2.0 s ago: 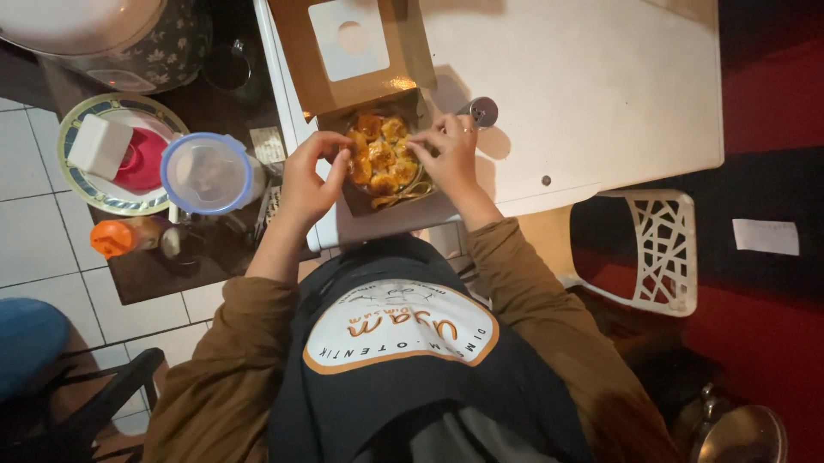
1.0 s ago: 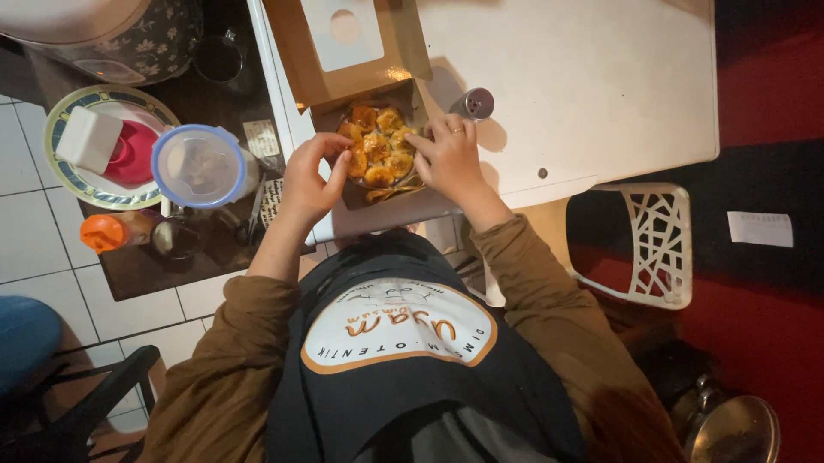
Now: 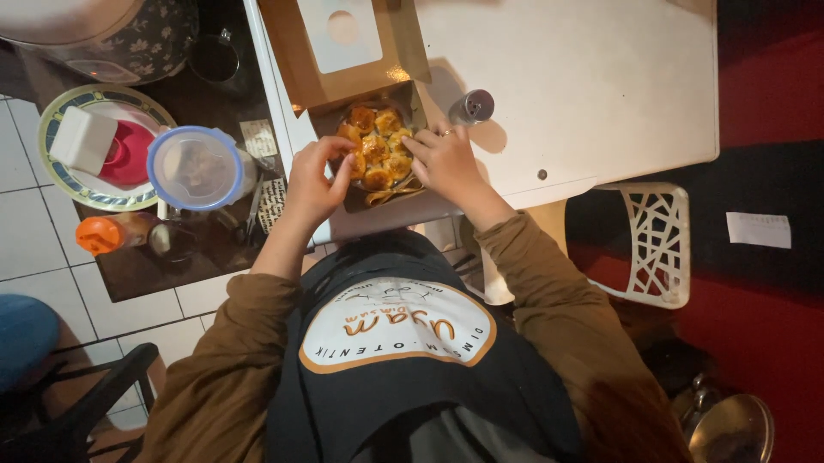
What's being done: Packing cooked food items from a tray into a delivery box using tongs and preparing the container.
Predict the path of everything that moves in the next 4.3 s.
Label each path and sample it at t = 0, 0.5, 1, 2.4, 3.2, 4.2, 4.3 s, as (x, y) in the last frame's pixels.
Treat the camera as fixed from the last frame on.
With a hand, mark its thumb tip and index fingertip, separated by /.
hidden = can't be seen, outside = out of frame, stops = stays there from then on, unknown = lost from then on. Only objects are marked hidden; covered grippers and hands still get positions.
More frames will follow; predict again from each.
right hand: (418, 157)/(404, 145) (416, 157)/(404, 145) (416, 156)/(403, 143) (407, 140)/(413, 134) (408, 141)/(413, 139) (397, 141)/(401, 139) (401, 140)/(406, 139)

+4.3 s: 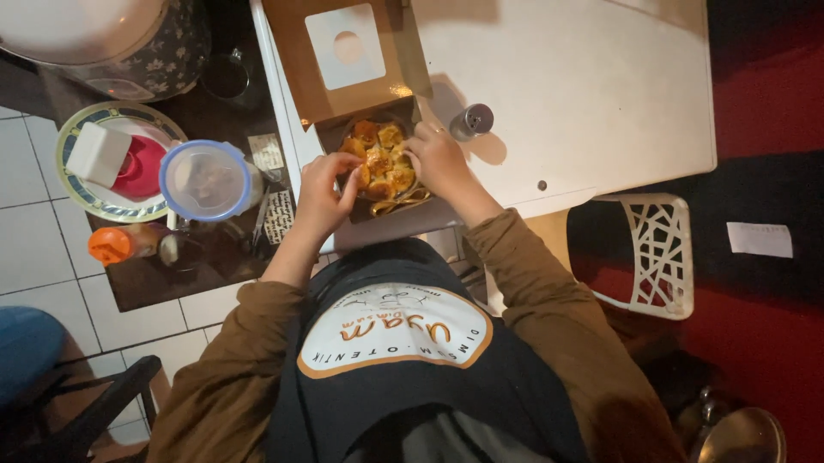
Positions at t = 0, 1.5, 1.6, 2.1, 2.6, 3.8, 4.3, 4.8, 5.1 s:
left hand: (360, 171)/(360, 163) (353, 172)/(353, 163) (353, 172)/(353, 163) (354, 171)/(354, 162) (328, 228)/(319, 219) (164, 287)/(163, 286) (170, 284)/(162, 271) (156, 337)/(131, 330) (173, 461)/outside
right hand: (404, 153)/(410, 152) (411, 153)/(415, 147) (412, 153)/(415, 147) (415, 151)/(419, 144) (376, 175)/(378, 170) (185, 264)/(194, 265) (193, 279)/(186, 263) (178, 297)/(164, 275) (146, 439)/(129, 441)

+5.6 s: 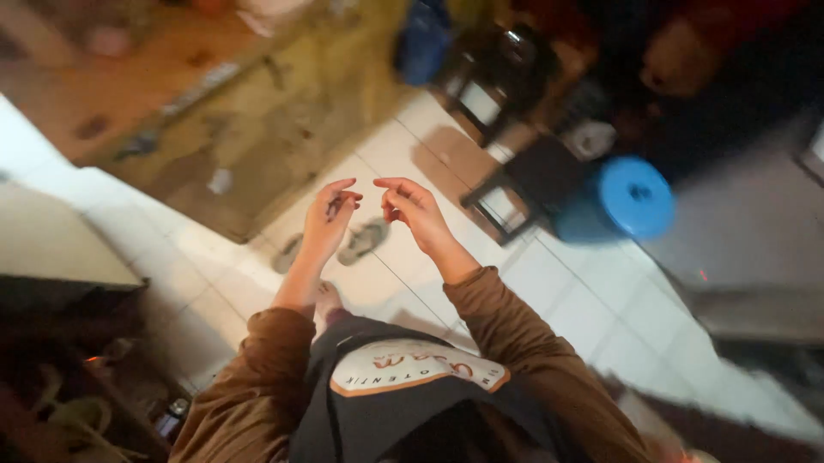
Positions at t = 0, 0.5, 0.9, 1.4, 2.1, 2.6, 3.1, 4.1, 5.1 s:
white paper tissue: hidden hidden hidden hidden outside outside (91, 90) (419, 179) (373, 189)
left hand: (350, 201)/(353, 182) (157, 146)/(152, 129) (142, 67)/(121, 58) outside outside outside (110, 103)/(92, 101) (417, 198)/(419, 180) (376, 198)/(378, 201)
right hand: (390, 194)/(379, 183) (205, 107)/(188, 99) (196, 57)/(182, 52) outside outside (125, 11)/outside (81, 85)/(85, 77) (417, 197)/(422, 191) (381, 195)/(378, 191)

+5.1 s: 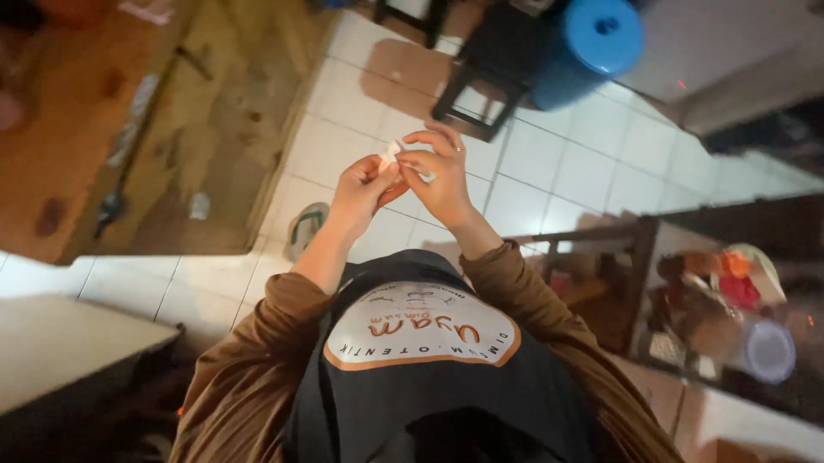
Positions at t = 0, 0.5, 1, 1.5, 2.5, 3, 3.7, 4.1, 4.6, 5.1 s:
white paper tissue: (390, 158) (208, 162) (122, 159) (48, 112) hidden hidden hidden hidden hidden hidden
left hand: (397, 166)/(397, 166) (203, 163)/(215, 166) (142, 163)/(144, 166) (50, 106)/(60, 113) (492, 206)/(504, 203) (674, 447)/(677, 447) outside (798, 455)/(809, 458) (765, 445)/(789, 457) (755, 439)/(788, 459)
right hand: (402, 160)/(399, 158) (210, 156)/(209, 152) (130, 149)/(116, 145) (109, 110)/(87, 110) (535, 235)/(537, 235) outside outside outside outside outside

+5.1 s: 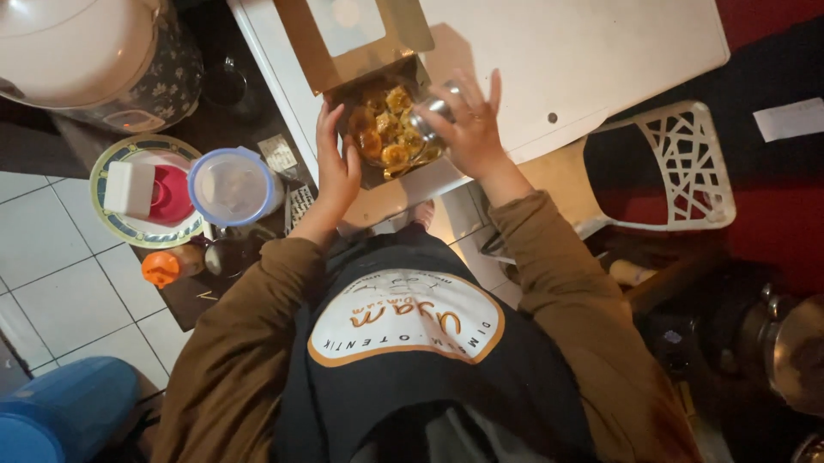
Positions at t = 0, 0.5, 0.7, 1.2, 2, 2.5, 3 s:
metal seasoning shaker: (439, 111) (437, 110) (435, 105) (441, 107) (416, 126) (412, 121) (409, 118)
left hand: (346, 140)/(342, 108) (344, 136)/(348, 111) (345, 134)/(349, 113) (345, 136)/(348, 114) (350, 144)/(367, 150) stops
right hand: (424, 128)/(418, 108) (420, 121)/(421, 104) (424, 121)/(418, 102) (429, 116)/(425, 98) (411, 133)/(398, 121) (413, 130)/(394, 120) (400, 137)/(390, 120)

